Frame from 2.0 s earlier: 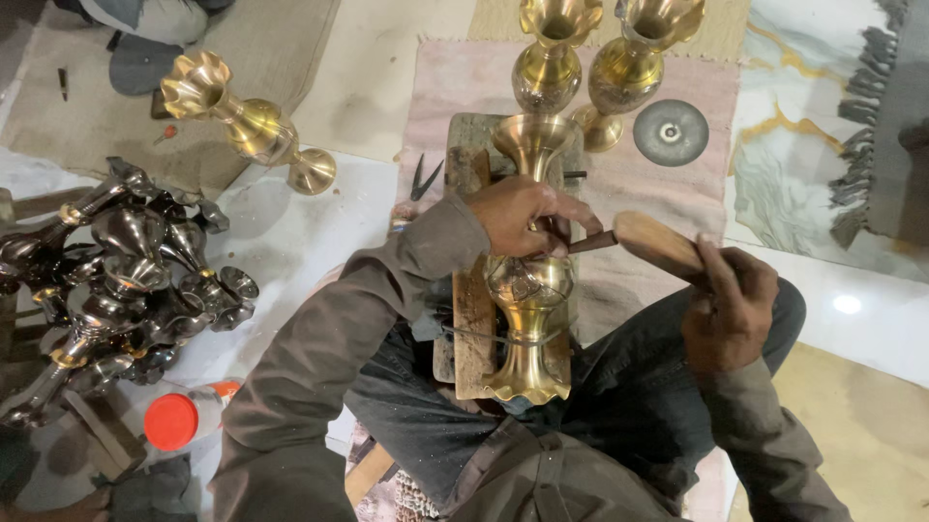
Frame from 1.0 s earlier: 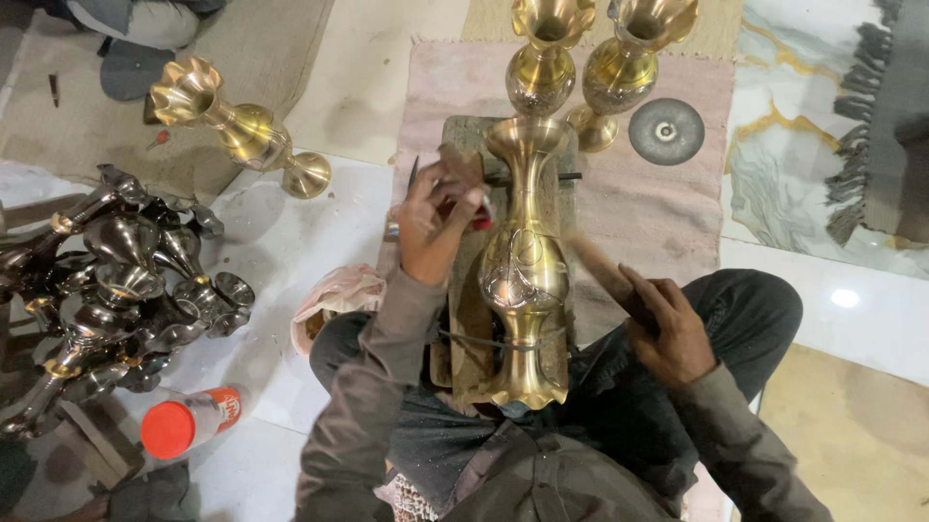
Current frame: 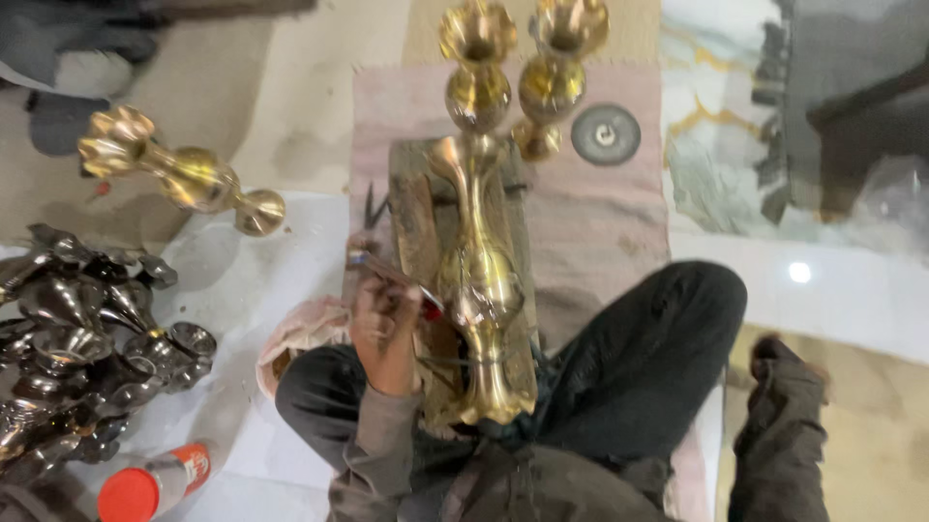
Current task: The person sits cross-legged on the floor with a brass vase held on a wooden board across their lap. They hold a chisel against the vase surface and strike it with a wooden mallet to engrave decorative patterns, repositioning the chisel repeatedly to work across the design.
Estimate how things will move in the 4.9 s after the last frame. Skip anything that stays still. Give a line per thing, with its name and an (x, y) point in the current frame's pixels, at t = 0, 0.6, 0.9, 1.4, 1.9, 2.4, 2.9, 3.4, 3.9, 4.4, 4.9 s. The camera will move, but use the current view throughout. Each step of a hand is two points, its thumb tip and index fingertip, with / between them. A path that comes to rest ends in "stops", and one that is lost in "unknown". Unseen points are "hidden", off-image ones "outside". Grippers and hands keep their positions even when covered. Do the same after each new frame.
wooden mallet stick: (777, 355) (503, 450) (469, 458) (867, 325) (584, 225) (542, 193) (492, 154) (442, 158) (468, 151) (491, 139) (498, 134)
metal chisel: (395, 278) (456, 331) (452, 331) (431, 312) (434, 226) (434, 231) (433, 234) (435, 235) (435, 234) (441, 229) (441, 225)
left hand: (418, 293)/(399, 274) (474, 343)/(454, 314) (461, 334)/(442, 311) (446, 325)/(423, 295) (457, 241)/(422, 207) (455, 240)/(409, 215) (451, 243)/(408, 215) (455, 243)/(413, 225) (453, 243)/(416, 222) (459, 241)/(423, 213) (458, 240)/(422, 213)
right hand: (820, 327)/(826, 337) (529, 408)/(532, 387) (536, 424)/(527, 400) (778, 316)/(770, 304) (603, 266)/(613, 220) (605, 196)/(560, 166) (574, 161)/(506, 128) (528, 158)/(444, 141) (509, 144)/(449, 129) (541, 132)/(466, 115) (550, 123)/(472, 104)

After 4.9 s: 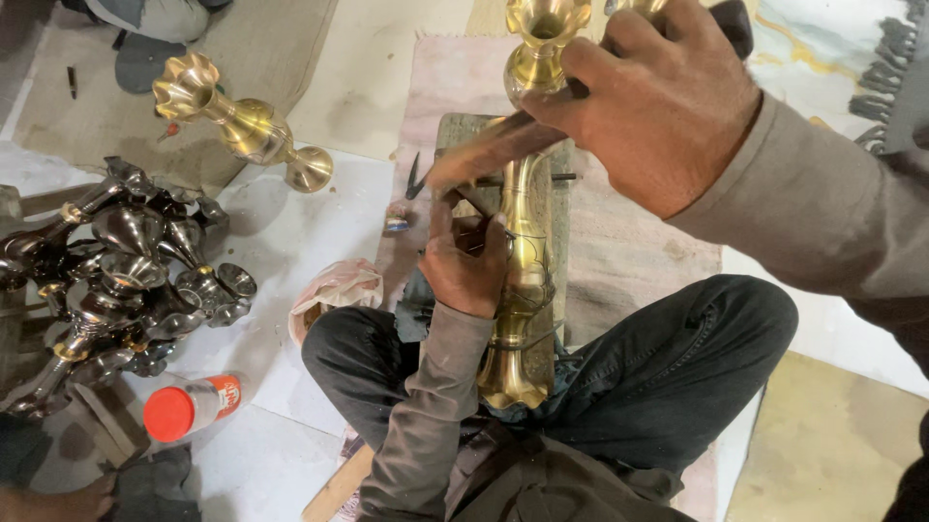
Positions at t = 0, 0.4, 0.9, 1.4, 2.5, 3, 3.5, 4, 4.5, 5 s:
wooden mallet stick: (552, 120) (562, 123) (568, 115) (576, 129) (593, 103) (578, 106) (601, 141) (610, 138) (606, 136) (608, 122)
metal chisel: (480, 206) (485, 204) (491, 201) (490, 202) (501, 202) (501, 199) (501, 200) (504, 200) (515, 199) (518, 197)
left hand: (496, 223)/(463, 191) (501, 223)/(465, 185) (505, 221)/(481, 179) (504, 220)/(474, 182) (513, 222)/(484, 173) (509, 219)/(487, 173) (513, 220)/(487, 179) (516, 221)/(492, 176) (523, 221)/(501, 174) (524, 224)/(508, 173)
right hand: (609, 114)/(529, 86) (608, 113)/(534, 89) (633, 116)/(555, 80) (648, 138)/(562, 101) (668, 130)/(605, 77) (655, 135)/(604, 77) (660, 144)/(587, 106) (676, 145)/(603, 110) (678, 151)/(618, 102) (684, 159)/(639, 106)

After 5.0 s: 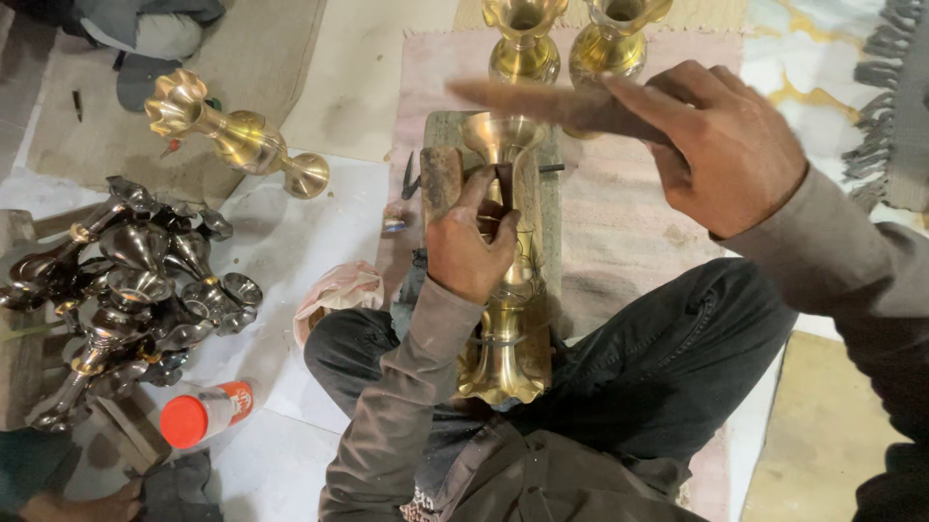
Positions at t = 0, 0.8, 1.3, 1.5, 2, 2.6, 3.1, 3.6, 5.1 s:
wooden mallet stick: (588, 110) (615, 145) (621, 117) (622, 121) (629, 125) (634, 175) (655, 180) (687, 195) (482, 436)
metal chisel: (505, 191) (513, 191) (520, 191) (519, 191) (527, 193) (535, 193) (549, 199) (560, 210) (457, 307)
left hand: (513, 218)/(493, 168) (517, 215)/(504, 166) (523, 217)/(508, 166) (523, 217)/(507, 165) (526, 220)/(519, 162) (532, 221)/(531, 164) (539, 225)/(549, 172) (540, 234)/(569, 185) (469, 316)/(442, 294)
right hand: (668, 143)/(617, 91) (681, 155)/(627, 112) (679, 158)/(655, 97) (674, 166)/(654, 102) (678, 181)/(655, 124) (692, 209)/(662, 152) (676, 226)/(682, 162) (669, 261)/(692, 200) (542, 414)/(527, 377)

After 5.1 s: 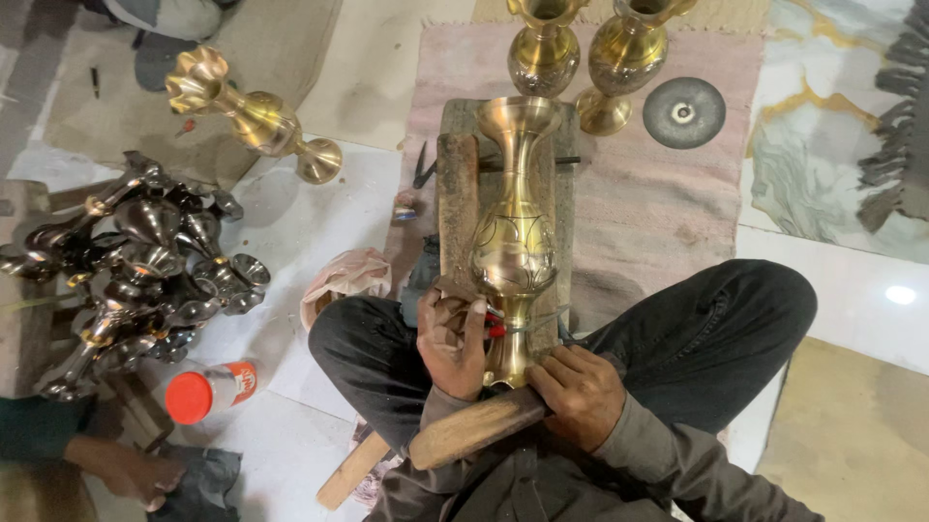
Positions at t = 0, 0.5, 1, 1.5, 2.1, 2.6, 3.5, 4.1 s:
wooden mallet stick: (486, 425) (637, 199) (608, 170) (577, 138) (547, 126) (594, 131) (628, 141) (627, 132)
metal chisel: (467, 296) (476, 218) (478, 222) (483, 226) (480, 220) (494, 216) (513, 202) (527, 201)
left hand: (479, 305)/(453, 282) (493, 232)/(463, 197) (501, 235)/(458, 201) (501, 236)/(456, 205) (500, 234)/(461, 201) (505, 234)/(474, 194) (516, 225)/(500, 185) (526, 229)/(518, 179)
right hand: (547, 407)/(534, 368) (644, 249)/(668, 202) (658, 182)/(609, 151) (613, 140)/(537, 129) (597, 130)/(503, 101) (621, 135)/(559, 114) (685, 158)/(617, 119) (684, 170)/(654, 104)

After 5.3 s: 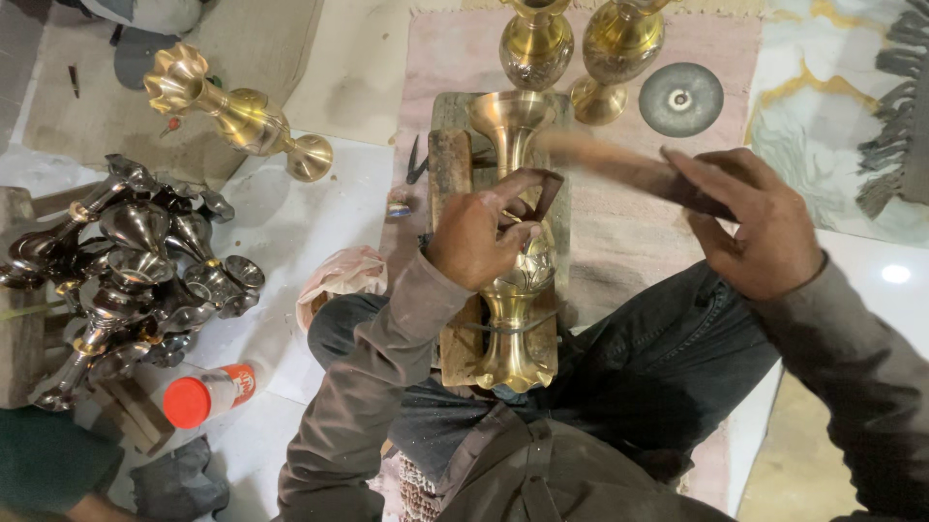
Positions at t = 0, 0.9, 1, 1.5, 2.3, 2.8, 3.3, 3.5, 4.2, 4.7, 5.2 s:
wooden mallet stick: (653, 177) (669, 210) (702, 183) (695, 228) (670, 245) (683, 256) (712, 281) (657, 268) (615, 221) (592, 178) (571, 168)
metal chisel: (544, 202) (557, 206) (559, 210) (564, 215) (571, 227) (574, 236) (573, 253) (574, 248) (488, 243) (489, 247) (489, 236)
left hand: (536, 231)/(542, 178) (545, 231)/(562, 178) (541, 235)/(562, 184) (550, 237)/(581, 183) (551, 247)/(587, 203) (554, 261)/(595, 215) (543, 260)/(593, 239) (550, 257)/(594, 225) (503, 255)/(479, 215) (502, 263)/(479, 223) (500, 253)/(475, 214)
right hand: (692, 215)/(672, 154) (696, 253)/(688, 193) (689, 250)/(719, 183) (680, 268)/(704, 213) (689, 283)/(688, 231) (682, 291)/(697, 241) (698, 302)/(736, 262) (689, 316)/(679, 257) (670, 254)/(627, 207) (650, 204)/(598, 167) (645, 187)/(568, 138)

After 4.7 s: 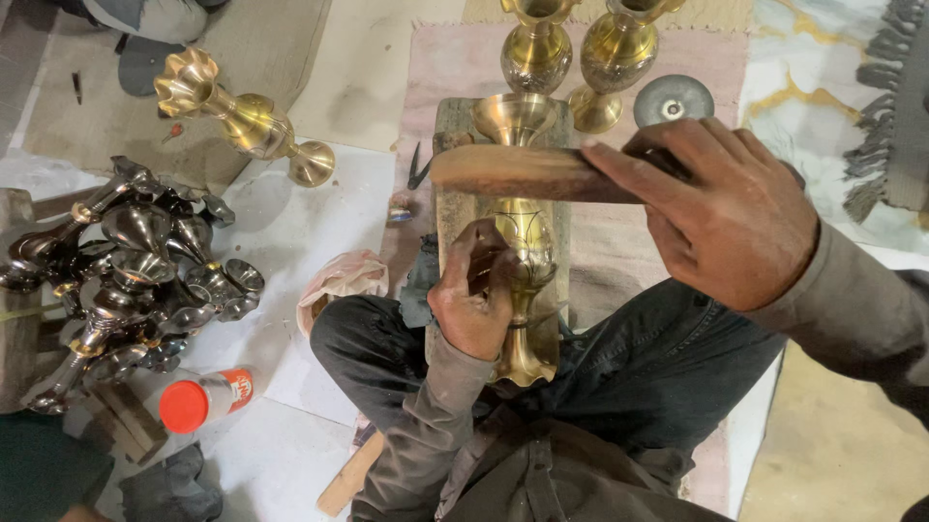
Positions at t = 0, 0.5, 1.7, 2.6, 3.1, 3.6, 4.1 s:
wooden mallet stick: (595, 174) (574, 165) (593, 162) (597, 143) (631, 174) (615, 169) (612, 203)
metal chisel: (493, 244) (493, 234) (496, 232) (500, 229) (504, 234) (507, 242) (511, 251)
right hand: (650, 199)/(601, 162) (645, 183)/(572, 135) (634, 191)/(590, 147) (647, 166)/(594, 125) (664, 185)/(597, 152) (669, 201)/(619, 159) (675, 222)/(601, 180)

